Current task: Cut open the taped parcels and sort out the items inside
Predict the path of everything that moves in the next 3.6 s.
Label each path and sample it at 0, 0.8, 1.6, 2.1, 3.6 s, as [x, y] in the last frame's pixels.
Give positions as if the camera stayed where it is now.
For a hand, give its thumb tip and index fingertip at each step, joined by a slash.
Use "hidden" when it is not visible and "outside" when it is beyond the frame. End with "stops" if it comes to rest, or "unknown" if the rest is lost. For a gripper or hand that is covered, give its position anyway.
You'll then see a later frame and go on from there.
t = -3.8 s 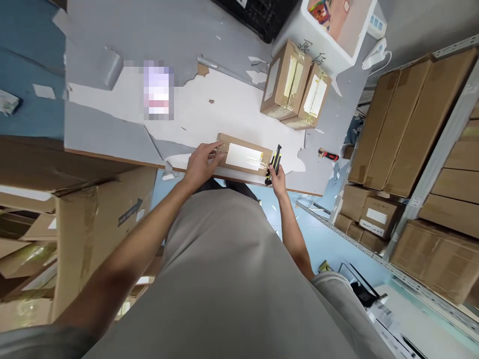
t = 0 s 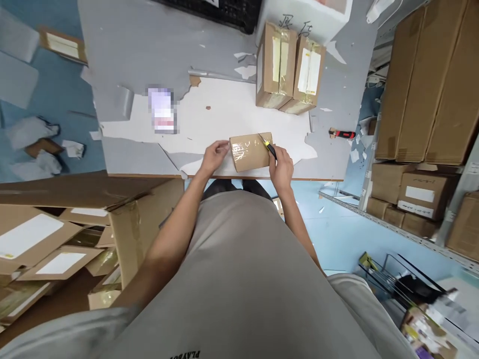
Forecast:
yellow and black utility knife: [269, 149] [242, 162] [238, 167] [238, 170] [274, 155]
left hand: [231, 146]/[230, 144] [237, 141]/[237, 137] [239, 142]/[237, 138] [237, 142]/[236, 140] [267, 153]/[267, 146]
right hand: [274, 153]/[270, 145] [239, 166]/[243, 153] [239, 175]/[242, 162] [242, 181]/[242, 173] [274, 157]/[273, 148]

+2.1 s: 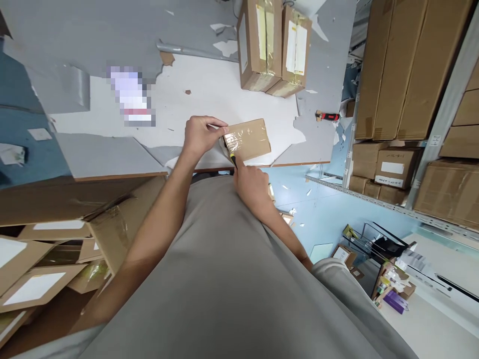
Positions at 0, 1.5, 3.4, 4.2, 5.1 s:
yellow and black utility knife: [234, 160] [268, 141] [276, 143] [240, 147] [236, 146]
left hand: [228, 129]/[227, 127] [262, 139]/[260, 132] [227, 149]/[217, 138] [228, 150]/[225, 140] [229, 147]/[223, 138]
right hand: [240, 171]/[237, 163] [269, 142]/[266, 134] [275, 140]/[269, 143] [244, 150]/[240, 146] [248, 146]/[238, 144]

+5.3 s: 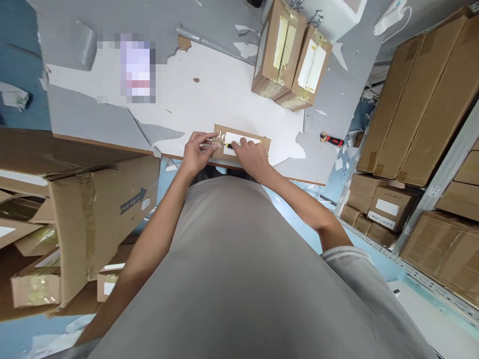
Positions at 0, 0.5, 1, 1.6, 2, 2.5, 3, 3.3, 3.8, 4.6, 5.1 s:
small cardboard parcel with white label: [241, 147] [239, 148] [228, 144] [240, 142] [248, 144] [249, 144] [248, 143] [248, 146] [249, 147] [247, 143] [245, 141]
yellow and black utility knife: [233, 147] [280, 158] [291, 158] [281, 148] [268, 147] [236, 149] [225, 146] [226, 158] [232, 167] [288, 154] [287, 152]
left hand: [218, 145]/[217, 134] [217, 146]/[215, 134] [203, 140]/[197, 129] [212, 141]/[209, 132] [225, 130]/[226, 129] [236, 131]/[233, 127] [237, 131]/[235, 129] [234, 135]/[235, 133] [232, 133]/[233, 131] [240, 131]/[227, 116] [247, 133]/[230, 122]
right hand: [243, 149]/[237, 147] [286, 163]/[277, 160] [282, 157]/[276, 152] [273, 149]/[267, 142] [269, 151]/[265, 139] [241, 155]/[238, 146] [233, 155]/[235, 149] [233, 168]/[235, 163] [235, 178]/[233, 175] [274, 157]/[272, 151] [271, 152]/[268, 145]

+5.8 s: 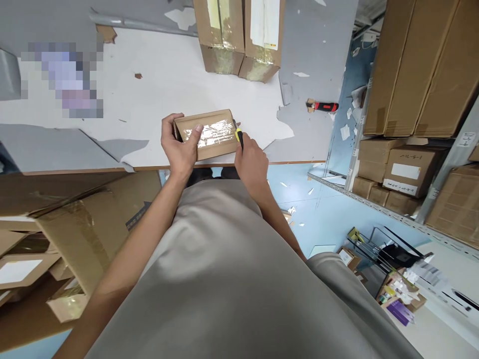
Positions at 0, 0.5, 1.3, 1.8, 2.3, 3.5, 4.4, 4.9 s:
small cardboard parcel with white label: [206, 136] [208, 138] [195, 139] [178, 139] [197, 132] [194, 131] [178, 132] [178, 132]
yellow and black utility knife: [240, 139] [241, 140] [269, 138] [260, 136] stops
green and pink product box: hidden hidden hidden [206, 139] [200, 132] [197, 134] [203, 140] [206, 139]
left hand: [203, 125]/[183, 117] [201, 124]/[187, 118] [178, 125]/[167, 118] [136, 128]/[143, 138] [160, 118]/[162, 119] [153, 140]/[132, 136] [187, 142]/[189, 134] [195, 151]/[195, 138]
right hand: [236, 142]/[237, 133] [237, 149]/[239, 142] [265, 140]/[271, 134] [239, 132]/[236, 130] [228, 132]/[231, 130] unknown

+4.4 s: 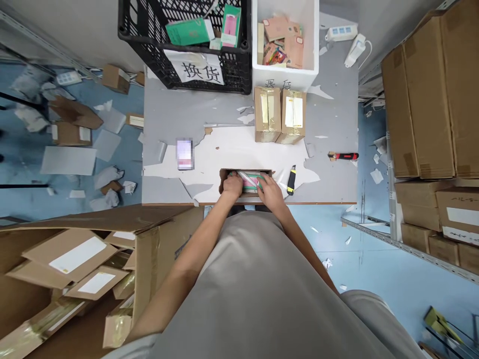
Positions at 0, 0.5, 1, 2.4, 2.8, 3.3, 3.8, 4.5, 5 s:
green and pink product box: [250, 182] [253, 182] [249, 177] [230, 156] [222, 149] [224, 151] [233, 137] [251, 139] [237, 135]
left hand: [239, 184]/[240, 179] [244, 190]/[245, 181] [223, 191]/[231, 175] [183, 106]/[206, 109] [151, 96]/[186, 110] [144, 94]/[184, 82] [191, 87]/[207, 90] [219, 72]/[238, 94] [223, 82]/[223, 83]
right hand: [259, 186]/[255, 178] [261, 183]/[255, 175] [261, 187]/[254, 165] [220, 186]/[249, 151] [205, 184]/[223, 159] [225, 164]/[213, 168] [222, 180]/[242, 148] [270, 150]/[266, 158] [246, 141]/[245, 140]

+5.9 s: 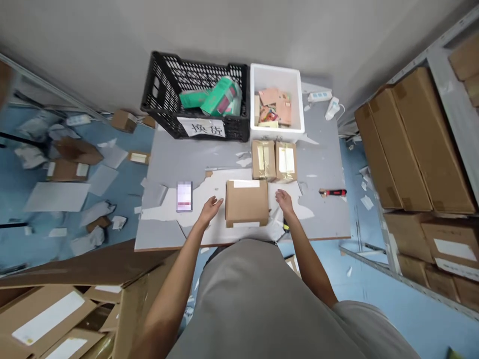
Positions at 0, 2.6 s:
small cardboard parcel with white label: [247, 202] [246, 215]
left hand: [226, 196]/[219, 194] [239, 241]/[232, 226]
right hand: [273, 191]/[273, 190] [280, 219]/[277, 217]

